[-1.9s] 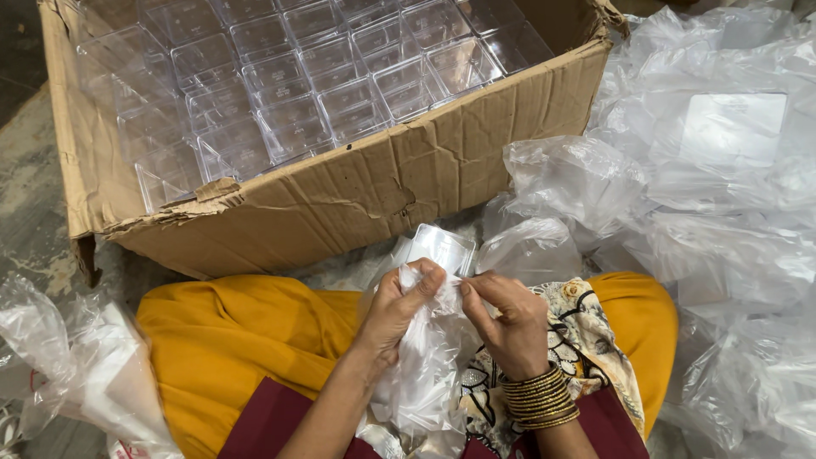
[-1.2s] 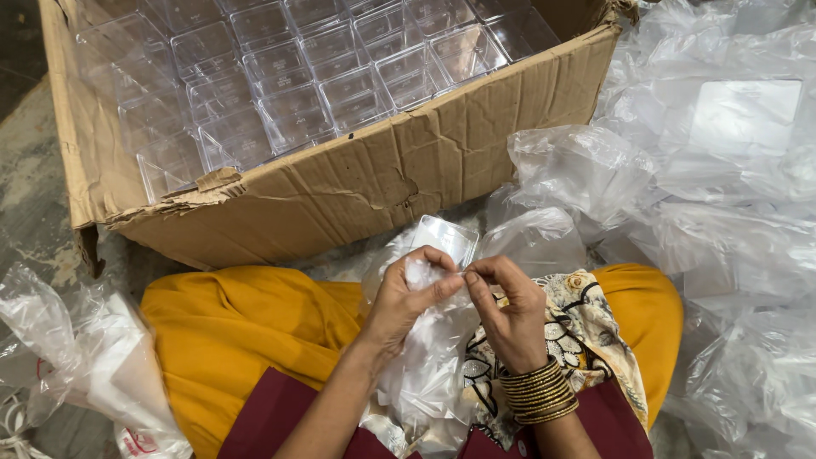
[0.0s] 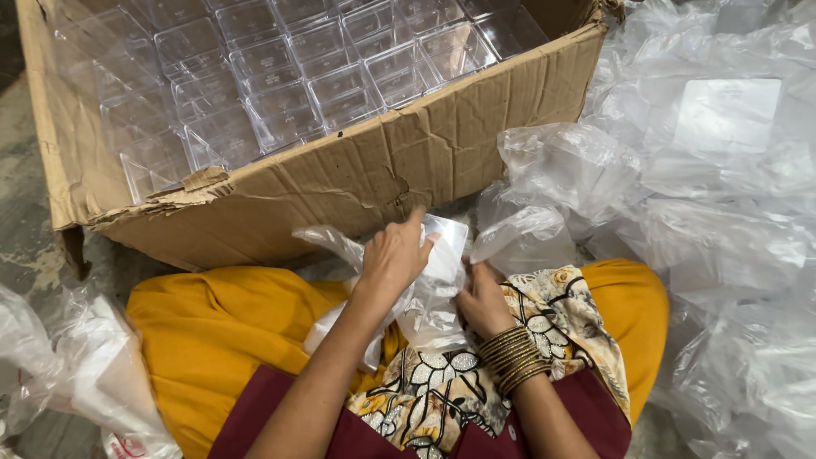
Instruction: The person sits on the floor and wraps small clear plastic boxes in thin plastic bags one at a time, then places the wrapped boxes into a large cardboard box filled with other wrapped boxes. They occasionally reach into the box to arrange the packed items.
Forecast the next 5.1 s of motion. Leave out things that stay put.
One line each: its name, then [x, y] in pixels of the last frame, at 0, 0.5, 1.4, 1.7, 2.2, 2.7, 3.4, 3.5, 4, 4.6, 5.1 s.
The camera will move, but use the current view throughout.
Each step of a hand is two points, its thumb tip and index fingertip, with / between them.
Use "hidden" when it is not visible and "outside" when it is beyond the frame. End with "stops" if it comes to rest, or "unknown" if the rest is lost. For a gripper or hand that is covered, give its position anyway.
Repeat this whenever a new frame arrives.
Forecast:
bunch of thin plastic bags: [351, 306] [373, 335] [407, 306] [406, 324] [418, 313] [420, 315] [409, 328] [411, 327] [415, 337] stops
thin plastic bag: [433, 306] [435, 285] [806, 165] hidden hidden hidden hidden hidden hidden hidden hidden
clear plastic box: [439, 250] [435, 268] [765, 173] hidden hidden hidden hidden hidden hidden hidden hidden
left hand: [436, 237]/[419, 210] [421, 235]/[422, 247] [423, 257]/[431, 256] [398, 249]/[411, 251] [355, 225]/[406, 226] [391, 247]/[414, 235] [379, 236]/[397, 263] [397, 243]/[408, 254] [423, 258]/[428, 255] [427, 263]/[423, 258] [429, 265]/[421, 260]
right hand: [461, 286]/[466, 258] [463, 269]/[458, 239] outside outside [425, 287]/[438, 258] [457, 270]/[457, 270] [426, 276]/[418, 277] [437, 272]/[433, 265] stops

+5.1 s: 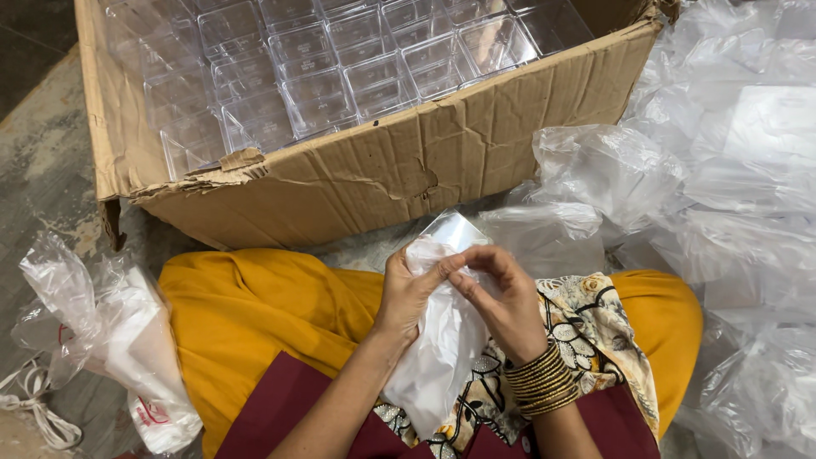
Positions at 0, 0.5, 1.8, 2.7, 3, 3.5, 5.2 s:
bunch of thin plastic bags: [436, 338] [441, 334] [422, 301] [401, 285] [387, 292] [384, 300] [411, 249]
thin plastic bag: hidden hidden [472, 341] [463, 312] [442, 320] [423, 310] outside
clear plastic box: [454, 237] [454, 237] [454, 237] [443, 243] [424, 253] [419, 258] outside
left hand: [457, 260]/[449, 255] [454, 259]/[454, 251] [433, 264]/[434, 259] [429, 239]/[422, 218] [406, 264]/[394, 233] [393, 246]/[393, 231] [431, 228]/[444, 217]
right hand: [463, 275]/[463, 263] [478, 260]/[473, 260] [487, 274]/[483, 270] [473, 253]/[468, 241] [453, 272]/[453, 258] [447, 253]/[441, 229] outside

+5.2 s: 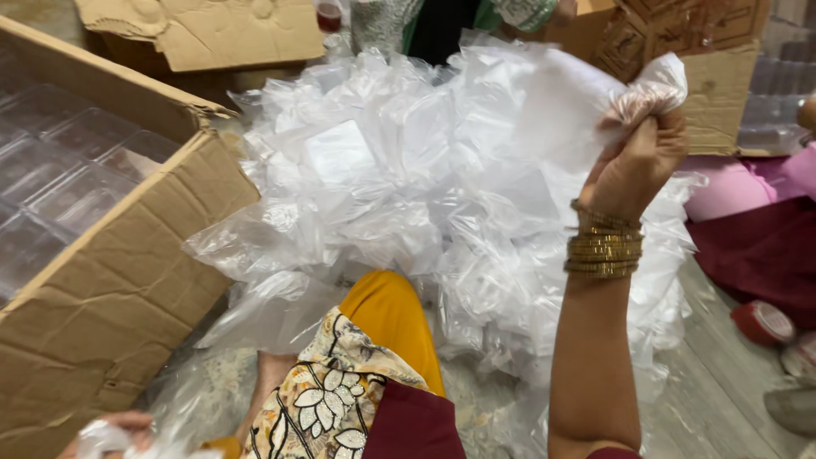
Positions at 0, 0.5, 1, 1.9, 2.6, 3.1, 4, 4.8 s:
bunch of thin plastic bags: [147, 440] outside outside outside outside outside outside outside
clear plastic box: hidden hidden hidden outside outside [156, 434] [130, 444] [130, 444]
clear plastic box: hidden hidden hidden hidden hidden hidden outside [172, 413]
left hand: [154, 400]/[166, 375] outside/[48, 438] outside outside outside outside outside outside

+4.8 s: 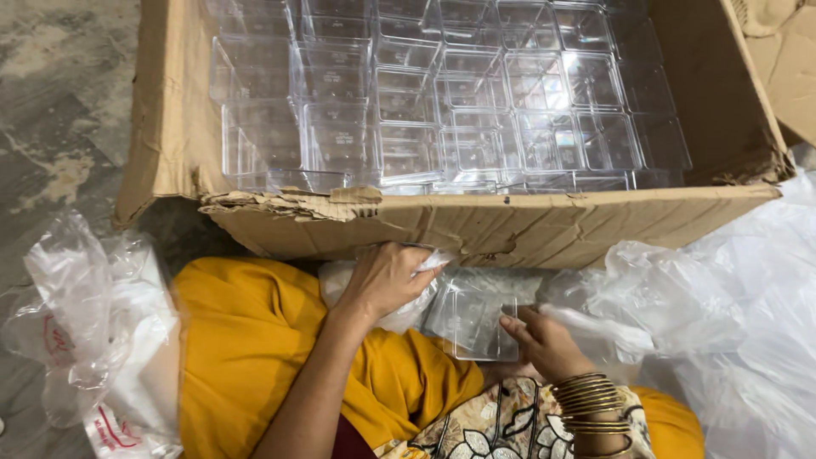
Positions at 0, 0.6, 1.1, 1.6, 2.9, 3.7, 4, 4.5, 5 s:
bunch of thin plastic bags: [389, 293] [386, 294] [383, 322] [384, 313] [387, 317] [378, 312] [377, 310] [380, 311] [385, 310]
clear plastic box: hidden [474, 130] [506, 95] [499, 325] [506, 325] stops
clear plastic box: hidden hidden hidden hidden [540, 153] [536, 339] stops
clear plastic box: hidden hidden hidden hidden hidden hidden [243, 88] [243, 88] [256, 119]
left hand: [438, 266]/[425, 267] [435, 269]/[423, 269] [436, 308]/[427, 301] [435, 298]/[424, 294] [436, 300]/[428, 290] [440, 292]/[430, 279] [435, 296]/[428, 285] [437, 294]/[430, 277] [440, 296]/[423, 288]
right hand: [500, 321]/[505, 312] [438, 160]/[498, 108] [459, 133]/outside [494, 330]/[515, 283] [501, 181]/[556, 109] [471, 222]/[490, 147] [317, 110]/[362, 117] [288, 74]/[314, 89] [300, 178]/[292, 113]

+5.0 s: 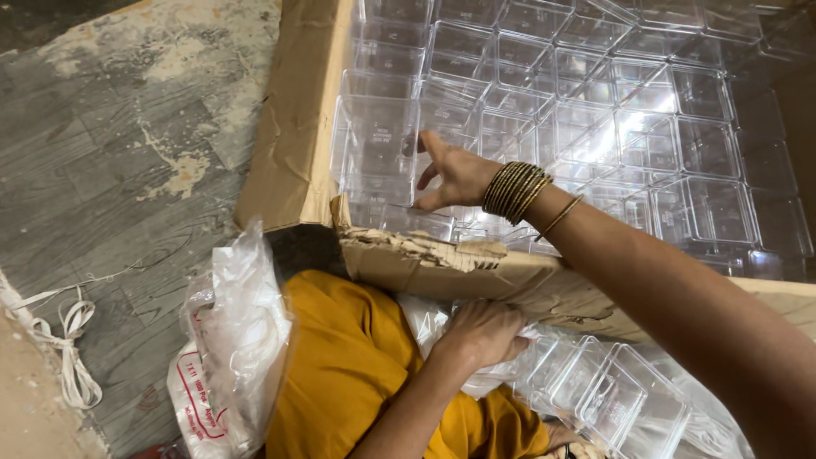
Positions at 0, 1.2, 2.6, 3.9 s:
bunch of thin plastic bags: [465, 351] [464, 371] [612, 428] outside
clear plastic box: [636, 405] [636, 405] outside outside
clear plastic box: [379, 150] [625, 161] outside outside
left hand: [526, 347]/[506, 334] [526, 362]/[510, 351] outside/[713, 377] outside
right hand: [412, 212]/[412, 149] [634, 278]/[727, 145] outside outside

